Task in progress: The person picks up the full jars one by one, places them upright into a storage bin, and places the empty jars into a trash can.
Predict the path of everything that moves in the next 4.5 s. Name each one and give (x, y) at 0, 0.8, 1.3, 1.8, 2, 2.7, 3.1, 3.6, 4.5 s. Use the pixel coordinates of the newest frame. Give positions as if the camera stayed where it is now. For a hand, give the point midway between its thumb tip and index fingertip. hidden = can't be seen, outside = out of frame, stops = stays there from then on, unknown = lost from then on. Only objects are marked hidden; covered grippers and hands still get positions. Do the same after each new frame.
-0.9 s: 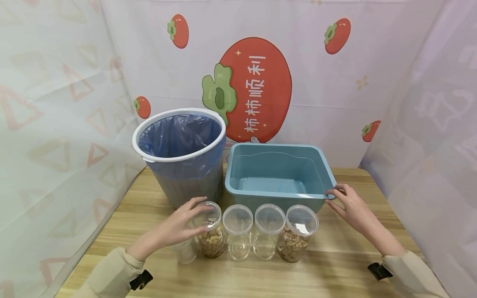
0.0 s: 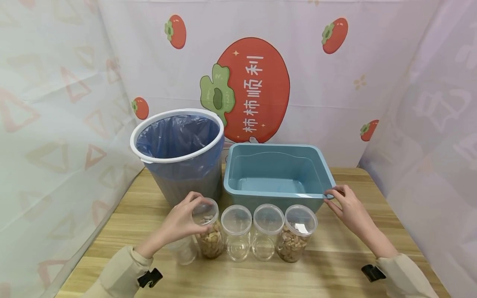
clear lidded jar of nuts: (209, 230) (204, 191) (218, 161) (247, 152) (255, 156) (253, 169) (251, 174) stops
left hand: (211, 217) (206, 173) (225, 138) (259, 130) (267, 135) (262, 156) (259, 165) (258, 172) (267, 171)

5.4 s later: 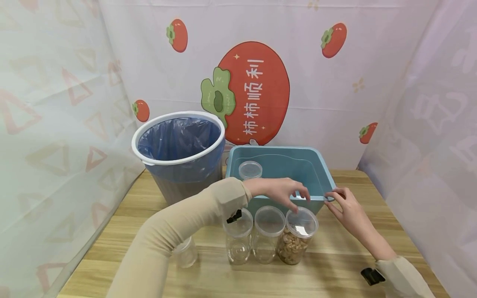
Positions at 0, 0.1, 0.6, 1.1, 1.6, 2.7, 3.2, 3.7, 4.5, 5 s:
clear lidded jar of nuts: (296, 238) (296, 238) (296, 238) (296, 237) (300, 233) (302, 193) (297, 172) (290, 162) (281, 175) (277, 180)
left hand: (305, 208) (308, 212) (311, 230) (309, 230) (312, 220) (313, 170) (308, 151) (299, 143) (290, 164) (287, 174)

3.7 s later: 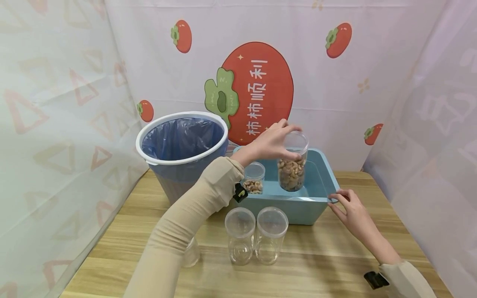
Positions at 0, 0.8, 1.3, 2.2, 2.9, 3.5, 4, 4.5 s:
clear lidded jar of nuts: (293, 163) (284, 176) (280, 181) (278, 183) stops
left hand: (302, 144) (293, 165) (290, 175) (286, 177) (275, 166) (246, 163) (206, 160) (173, 162)
right hand: (330, 204) (331, 205) (331, 205) (329, 203) (322, 200) (291, 207) (275, 217) (270, 226)

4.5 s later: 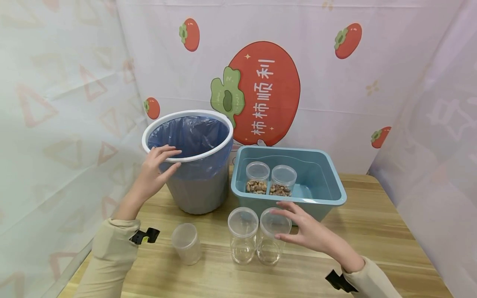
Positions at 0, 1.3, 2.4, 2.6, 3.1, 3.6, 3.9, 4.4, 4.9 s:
tall empty clear lidded jar: (272, 238) (282, 224) (281, 172) (275, 160) (252, 120) (224, 111) (216, 120) (209, 132) (199, 153)
right hand: (273, 226) (282, 211) (288, 160) (285, 147) (265, 105) (234, 92) (224, 98) (215, 111) (214, 122)

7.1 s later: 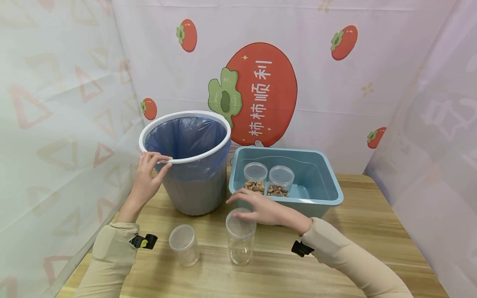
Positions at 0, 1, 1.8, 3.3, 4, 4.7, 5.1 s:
tall empty clear lidded jar: (241, 238) (240, 238) (239, 234) (245, 193) (246, 165) (241, 129) (229, 121)
right hand: (229, 211) (232, 229) (236, 222) (262, 180) (273, 150) (273, 116) (257, 108)

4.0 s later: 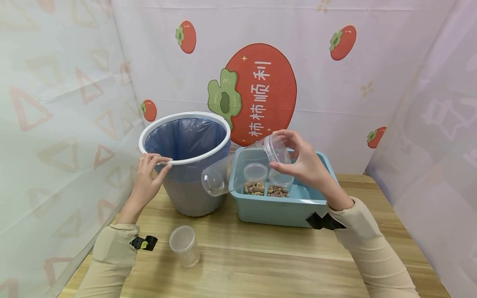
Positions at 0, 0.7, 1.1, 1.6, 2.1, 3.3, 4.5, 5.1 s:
tall empty clear lidded jar: (245, 166) (240, 130) (229, 122) (217, 127) (209, 133) (179, 159) stops
right hand: (273, 150) (272, 117) (256, 109) (236, 111) (220, 113) (212, 172) (195, 227) (186, 240)

